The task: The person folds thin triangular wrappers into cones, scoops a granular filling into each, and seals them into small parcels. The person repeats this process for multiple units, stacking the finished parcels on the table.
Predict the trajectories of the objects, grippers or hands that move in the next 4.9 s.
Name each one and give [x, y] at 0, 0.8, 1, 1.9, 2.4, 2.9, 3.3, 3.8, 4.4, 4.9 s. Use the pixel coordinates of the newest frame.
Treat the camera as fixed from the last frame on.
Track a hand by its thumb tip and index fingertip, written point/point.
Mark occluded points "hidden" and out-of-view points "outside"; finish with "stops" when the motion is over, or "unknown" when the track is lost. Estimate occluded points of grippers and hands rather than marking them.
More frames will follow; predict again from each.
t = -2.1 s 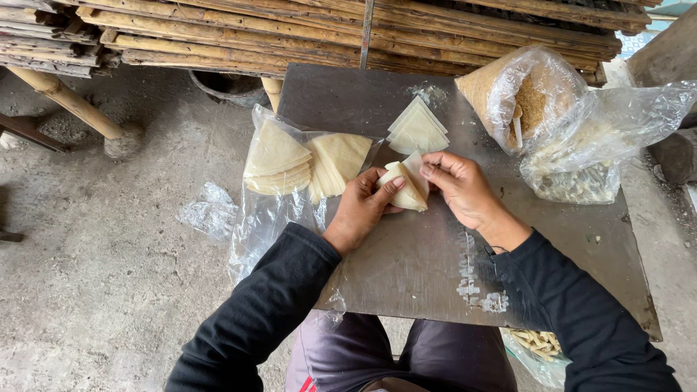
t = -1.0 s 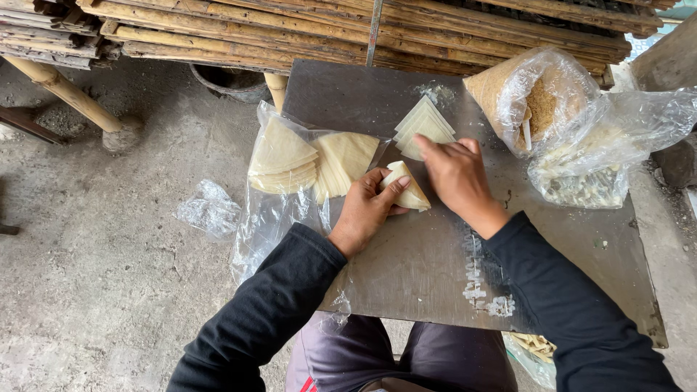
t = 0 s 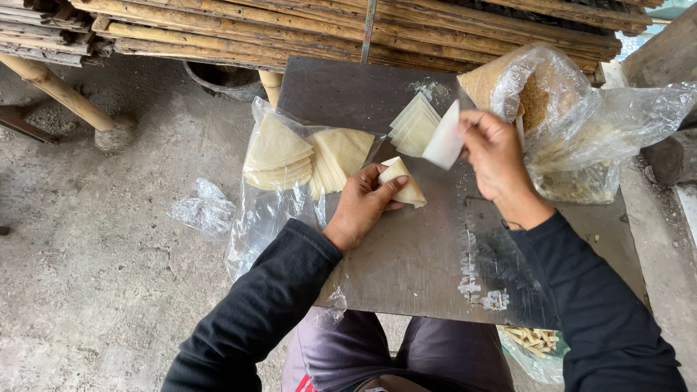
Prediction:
thin triangular wrapper: [443, 139] [420, 138] [419, 140] [419, 140] [419, 140] hidden hidden hidden hidden hidden
thin triangular wrapper: hidden hidden hidden hidden [418, 170] [417, 141] [417, 145] [416, 144] hidden hidden
thin triangular wrapper: hidden hidden hidden hidden hidden hidden hidden hidden [436, 145] [418, 146]
right hand: [461, 130]/[455, 129] [423, 163]/[412, 150] [429, 158]/[425, 145] [421, 179]/[417, 176] [423, 182]/[418, 179] [436, 138]/[432, 136] [422, 170]/[414, 158] [421, 174]/[416, 156] [457, 141]/[452, 139] [424, 168]/[416, 155]

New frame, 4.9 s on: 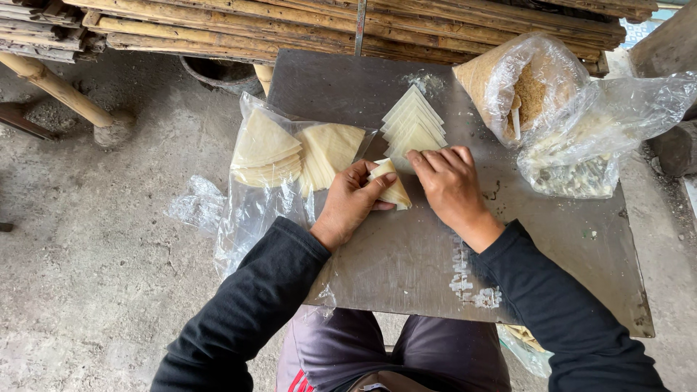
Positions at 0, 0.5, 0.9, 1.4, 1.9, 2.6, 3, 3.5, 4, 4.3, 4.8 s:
small folded stack of triangular wrappers: [390, 184] [391, 184] [398, 172] [396, 179] [391, 181] [393, 177] [397, 176] [393, 187] [379, 171] stops
thin triangular wrapper: hidden hidden hidden [410, 169] [421, 158] [424, 158] [420, 158] [420, 158] [420, 158] hidden hidden
thin triangular wrapper: hidden hidden hidden hidden hidden hidden hidden [410, 166] [459, 129] [410, 164] [412, 163]
left hand: [390, 175]/[390, 177] [391, 175]/[393, 176] [399, 182]/[403, 172] [398, 178]/[398, 175] [392, 178]/[393, 175] [394, 174]/[395, 170] [400, 175]/[403, 170] [397, 185]/[399, 178] [384, 170]/[383, 165] stops
right hand: [421, 166]/[413, 152] [416, 170]/[409, 155] [411, 182]/[411, 161] [418, 174]/[410, 173] [440, 154]/[434, 148] [420, 188]/[413, 173] [411, 194]/[409, 166] [427, 171]/[413, 166] [469, 131]/[469, 124] [416, 178]/[411, 167] [411, 193]/[402, 179]

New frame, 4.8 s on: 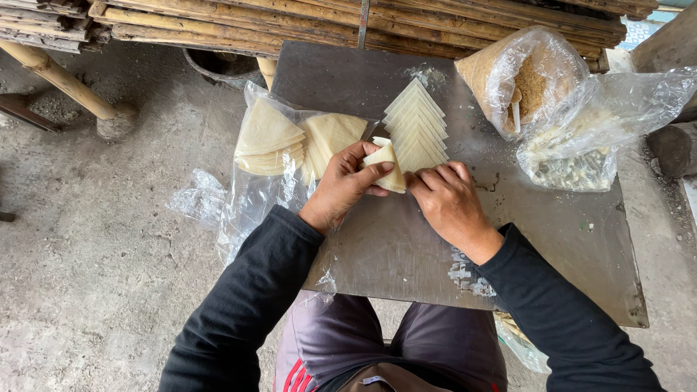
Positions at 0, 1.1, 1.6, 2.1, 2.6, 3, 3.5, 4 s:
small folded stack of triangular wrappers: [384, 166] [390, 175] [377, 160] [378, 162] [380, 163] [393, 167] [389, 176] [371, 154]
thin triangular wrapper: hidden hidden [467, 134] [414, 166] [414, 172] [414, 172] hidden hidden
thin triangular wrapper: hidden hidden hidden hidden hidden hidden [419, 165] [408, 176]
left hand: [387, 165]/[388, 158] [396, 174]/[394, 173] [384, 163]/[381, 160] [384, 163]/[381, 159] [384, 165]/[384, 160] [394, 186]/[399, 166] [393, 174]/[393, 168] [377, 157]/[378, 150]
right hand: [416, 189]/[408, 175] [402, 196]/[408, 174] [469, 134]/[469, 129] [414, 192]/[408, 179] [406, 194]/[405, 183] [404, 191]/[411, 164] [429, 169]/[424, 168] [418, 180]/[412, 173]

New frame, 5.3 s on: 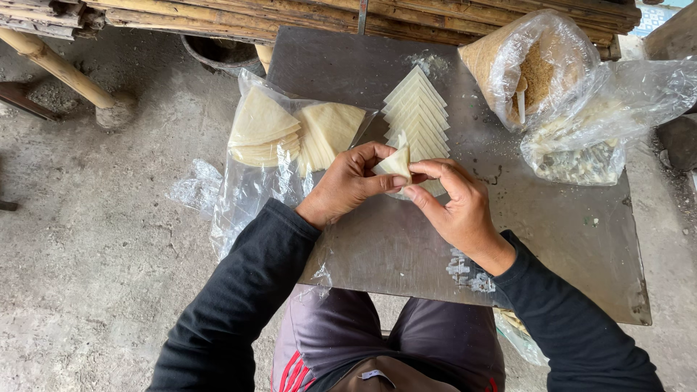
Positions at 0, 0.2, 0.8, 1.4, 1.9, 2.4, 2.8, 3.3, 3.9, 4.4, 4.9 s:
small folded stack of triangular wrappers: [394, 164] [398, 168] [403, 176] [381, 151] [384, 152] [399, 172] [402, 183] [379, 148] [383, 158] [396, 178] [378, 171]
thin triangular wrapper: hidden hidden [430, 161] [419, 175] [421, 181] [423, 185] hidden hidden hidden hidden hidden
thin triangular wrapper: hidden hidden hidden hidden hidden hidden [426, 169] [414, 189] [411, 191] [409, 203] [409, 203]
left hand: [399, 182]/[403, 161] [403, 179]/[405, 161] [403, 170]/[404, 161] [384, 147]/[383, 141] [386, 149]/[385, 141] [402, 176]/[402, 164] [406, 190]/[411, 173] [383, 152]/[385, 142] [386, 165]/[391, 146] [397, 188]/[401, 170] [392, 174]/[388, 170]
right hand: [409, 186]/[413, 166] [415, 183]/[419, 169] [441, 166]/[434, 163] [428, 196]/[423, 180] [422, 212]/[413, 196] [417, 196]/[425, 166] [426, 185]/[420, 176] [429, 196]/[427, 184] [408, 223]/[407, 204] [403, 206]/[409, 178] [445, 172]/[441, 165]

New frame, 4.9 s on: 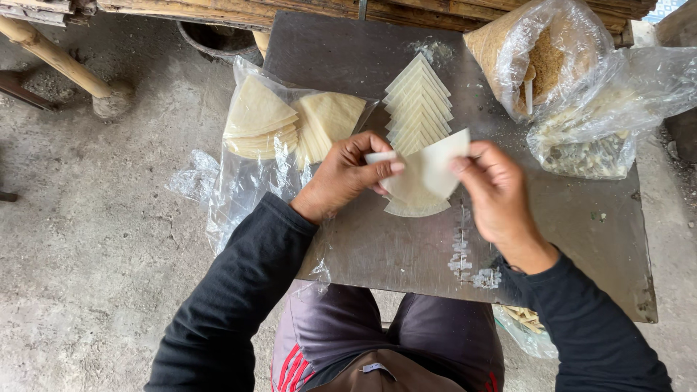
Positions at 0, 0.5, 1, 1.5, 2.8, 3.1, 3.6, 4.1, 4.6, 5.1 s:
small folded stack of triangular wrappers: [382, 162] [386, 149] [382, 153] [391, 183] hidden hidden hidden hidden hidden hidden
thin triangular wrapper: [442, 162] [427, 195] [422, 199] [404, 202] hidden hidden hidden hidden hidden hidden
thin triangular wrapper: hidden hidden hidden hidden [435, 207] [432, 212] [427, 223] stops
left hand: [397, 165]/[393, 161] [398, 146]/[396, 142] [392, 151]/[391, 144] [391, 180]/[398, 171] [413, 176]/[416, 152] [422, 194]/[416, 152] [414, 210]/[404, 147] [407, 208]/[398, 148] stops
right hand: [454, 164]/[450, 156] [443, 221]/[433, 204] [425, 227]/[417, 212] [394, 207]/[408, 176] [444, 232]/[435, 213] [437, 235]/[428, 217] [463, 226]/[464, 205] [640, 151]/[634, 126] [643, 150]/[632, 137] [623, 156]/[618, 139]

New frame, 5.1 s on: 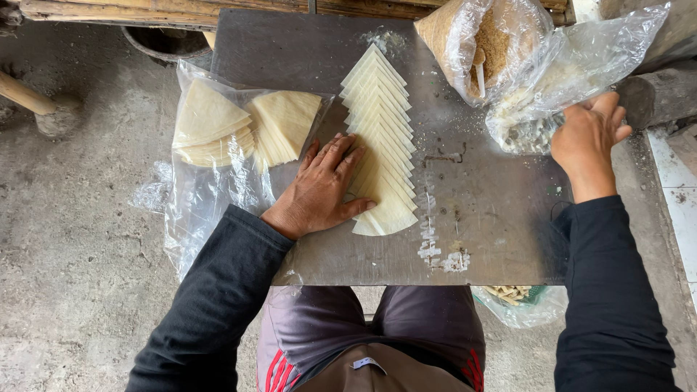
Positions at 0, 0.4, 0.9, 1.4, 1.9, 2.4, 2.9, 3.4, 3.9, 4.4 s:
left hand: [371, 205]/[356, 148] [375, 206]/[359, 149] [381, 205]/[361, 145] stops
right hand: [568, 128]/[562, 113] [586, 134]/[566, 128] [421, 199]/[399, 187] [420, 192]/[392, 180] [432, 178]/[394, 180] [433, 155]/[388, 158] [427, 133]/[390, 136] [429, 116]/[396, 106] [428, 136]/[387, 123] [420, 111]/[407, 104]

